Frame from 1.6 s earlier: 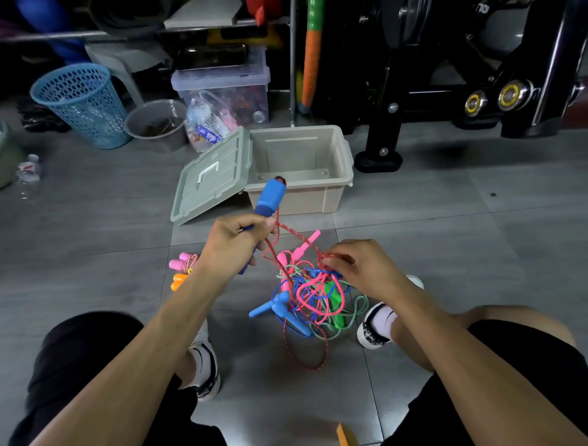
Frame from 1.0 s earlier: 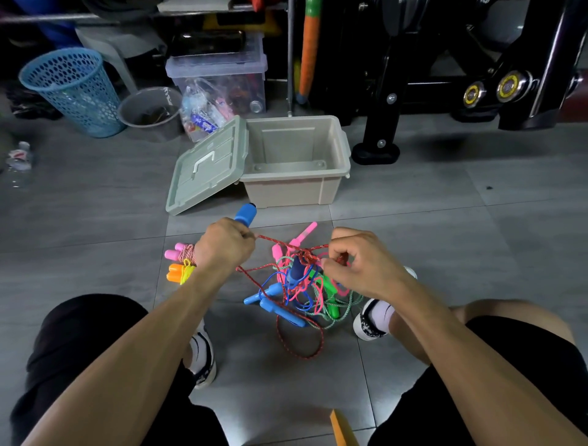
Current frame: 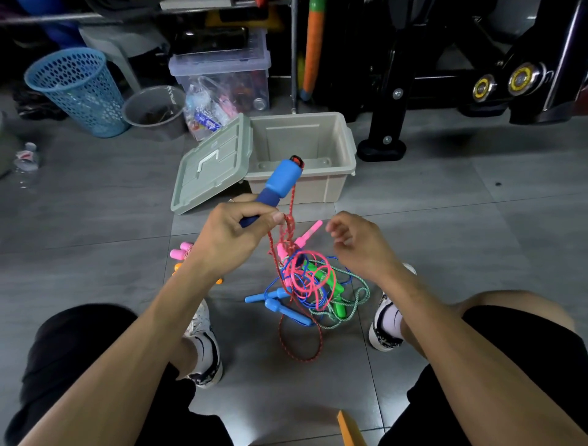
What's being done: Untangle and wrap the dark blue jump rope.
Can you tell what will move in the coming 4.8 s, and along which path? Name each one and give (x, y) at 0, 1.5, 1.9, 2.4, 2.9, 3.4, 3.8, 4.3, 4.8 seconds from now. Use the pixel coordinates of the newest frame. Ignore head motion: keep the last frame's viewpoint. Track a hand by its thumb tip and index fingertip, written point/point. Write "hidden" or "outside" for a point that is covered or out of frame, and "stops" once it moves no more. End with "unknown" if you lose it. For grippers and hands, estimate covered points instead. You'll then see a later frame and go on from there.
dark blue jump rope with red cord: (285, 219) (278, 227) (265, 225) (245, 230) (256, 240) (267, 246) (272, 213) (242, 212) (227, 227)
bright pink jump rope: (305, 267) (294, 291) (290, 278) (295, 268) (300, 263) (314, 254) (299, 269) (288, 269) (274, 278)
left hand: (279, 215)/(283, 220) (288, 227)/(281, 239) (262, 209)/(265, 218) (236, 207)/(236, 215) (244, 227)/(238, 236) (265, 241)/(259, 252) (266, 211)/(268, 220) (234, 213)/(242, 225) (213, 216)/(216, 226)
right hand: (336, 243)/(324, 232) (289, 256)/(298, 265) (299, 265)/(297, 259) (325, 273)/(317, 281) (315, 241)/(325, 260) (339, 224)/(343, 238) (317, 253)/(322, 245) (289, 260)/(269, 238) (285, 250)/(287, 254)

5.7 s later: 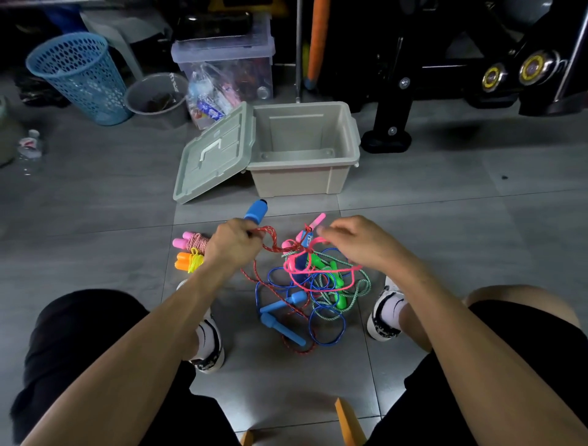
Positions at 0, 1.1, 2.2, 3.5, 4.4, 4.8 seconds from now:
dark blue jump rope with red cord: (271, 237) (266, 224) (268, 222) (266, 190) (284, 197) (296, 205)
left hand: (259, 232)/(262, 238) (260, 217)/(260, 228) (263, 218)/(260, 231) (235, 170)/(242, 182) (256, 180)/(265, 190) (289, 207)/(297, 215)
right hand: (323, 231)/(329, 247) (312, 231)/(318, 244) (318, 223)/(315, 218) (330, 190)/(339, 209) (372, 201)/(375, 221) (309, 240)/(298, 230)

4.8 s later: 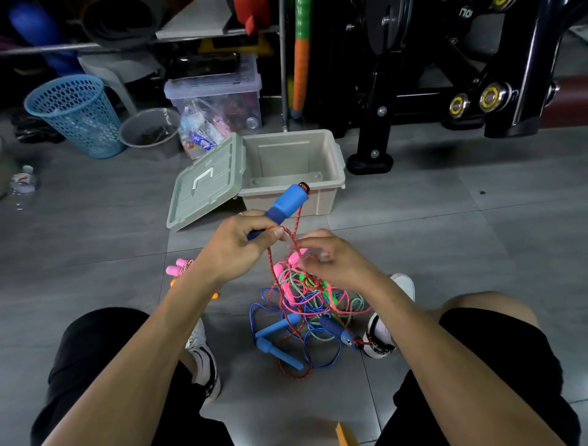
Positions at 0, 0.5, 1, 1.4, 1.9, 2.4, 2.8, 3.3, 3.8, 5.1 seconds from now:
dark blue jump rope with red cord: (285, 228) (257, 226) (290, 244) (279, 234) (276, 230) (283, 231) (274, 230) (279, 233) (270, 230) (264, 237)
left hand: (278, 231)/(286, 238) (243, 229)/(247, 236) (284, 245)/(286, 250) (263, 223)/(269, 234) (254, 216)/(260, 228) (270, 232)/(266, 249) (249, 216)/(248, 233) (258, 215)/(257, 235) (257, 216)/(261, 235) (248, 217)/(252, 238)
right hand: (299, 260)/(288, 252) (312, 255)/(311, 262) (294, 267)/(294, 265) (307, 250)/(302, 245) (308, 254)/(306, 239) (319, 232)/(323, 231) (309, 240)/(312, 237) (300, 231)/(300, 239) (297, 251)/(294, 237) (281, 236)/(281, 238)

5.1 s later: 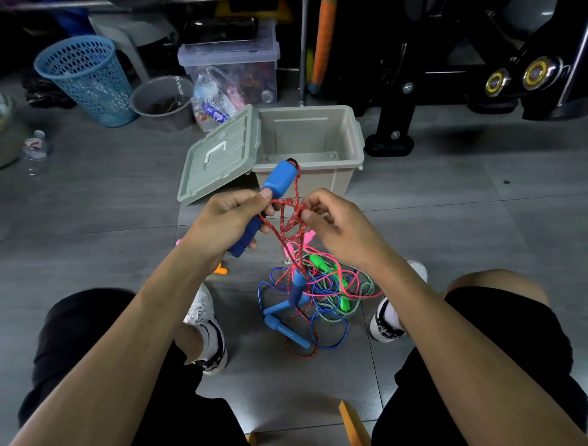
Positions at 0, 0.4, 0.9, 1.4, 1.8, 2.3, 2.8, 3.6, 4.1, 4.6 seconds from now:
dark blue jump rope with red cord: (285, 211) (287, 212) (270, 213) (270, 213) (288, 217) (308, 221) (314, 226) (319, 228) (317, 218) (327, 226)
left hand: (270, 190)/(273, 212) (273, 191)/(276, 212) (249, 194)/(251, 213) (241, 195)/(243, 213) (268, 202)/(270, 221) (301, 219)/(296, 244) (306, 226)/(305, 244) (307, 236)/(300, 252) (308, 218)/(306, 238) (314, 232)/(309, 247)
right hand: (302, 212)/(302, 214) (304, 224)/(304, 212) (307, 242)/(314, 238) (325, 231)/(331, 227) (322, 234)/(343, 248) (327, 217)/(328, 227) (335, 211)/(345, 208) (345, 197)/(350, 202) (342, 206)/(353, 208) (345, 204)/(371, 206)

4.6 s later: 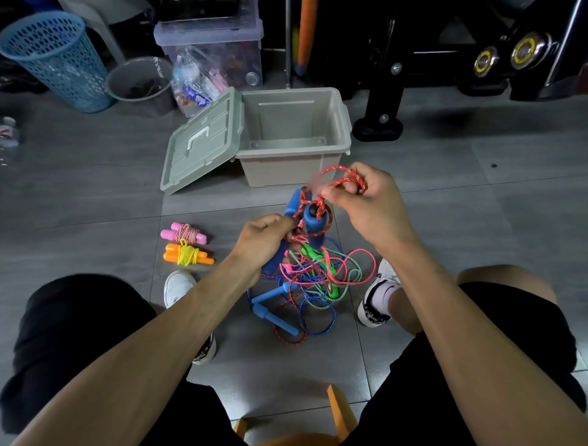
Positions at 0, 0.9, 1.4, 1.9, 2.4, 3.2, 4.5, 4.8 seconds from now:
dark blue jump rope with red cord: (308, 213) (273, 212) (274, 222) (272, 214) (272, 206) (271, 202) (274, 204) (256, 210)
left hand: (295, 220)/(290, 236) (260, 203)/(259, 214) (245, 211)/(240, 226) (255, 209)/(251, 218) (252, 199)/(255, 212) (267, 197)/(270, 214) (272, 215)/(267, 221) (250, 206)/(243, 209)
right hand: (325, 189)/(351, 191) (313, 238)/(325, 221) (321, 242)/(321, 231) (335, 243)/(331, 219) (293, 210)/(288, 218) (293, 193)/(284, 203) (303, 183)/(299, 201) (299, 197)/(308, 219)

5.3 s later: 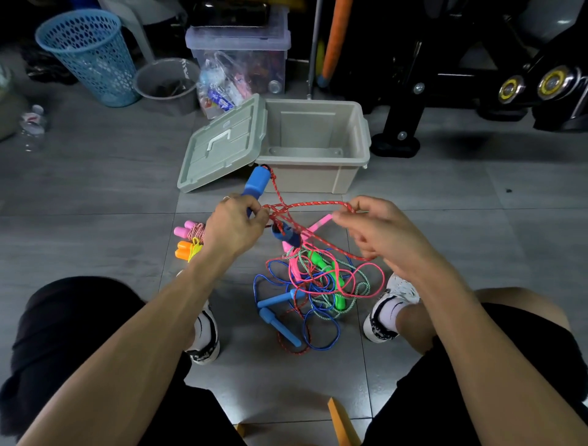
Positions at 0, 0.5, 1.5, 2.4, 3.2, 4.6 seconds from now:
dark blue jump rope with red cord: (278, 213) (287, 227) (309, 220) (320, 229) (301, 240) (295, 235)
left hand: (264, 210)/(259, 218) (276, 222)/(269, 234) (303, 213)/(299, 226) (315, 236)/(307, 249) (289, 232)/(286, 242) (284, 216)/(277, 229)
right hand: (330, 216)/(341, 224) (335, 204)/(332, 219) (321, 243)/(330, 245) (332, 234)/(337, 240) (351, 214)/(344, 221) (344, 235)/(353, 250)

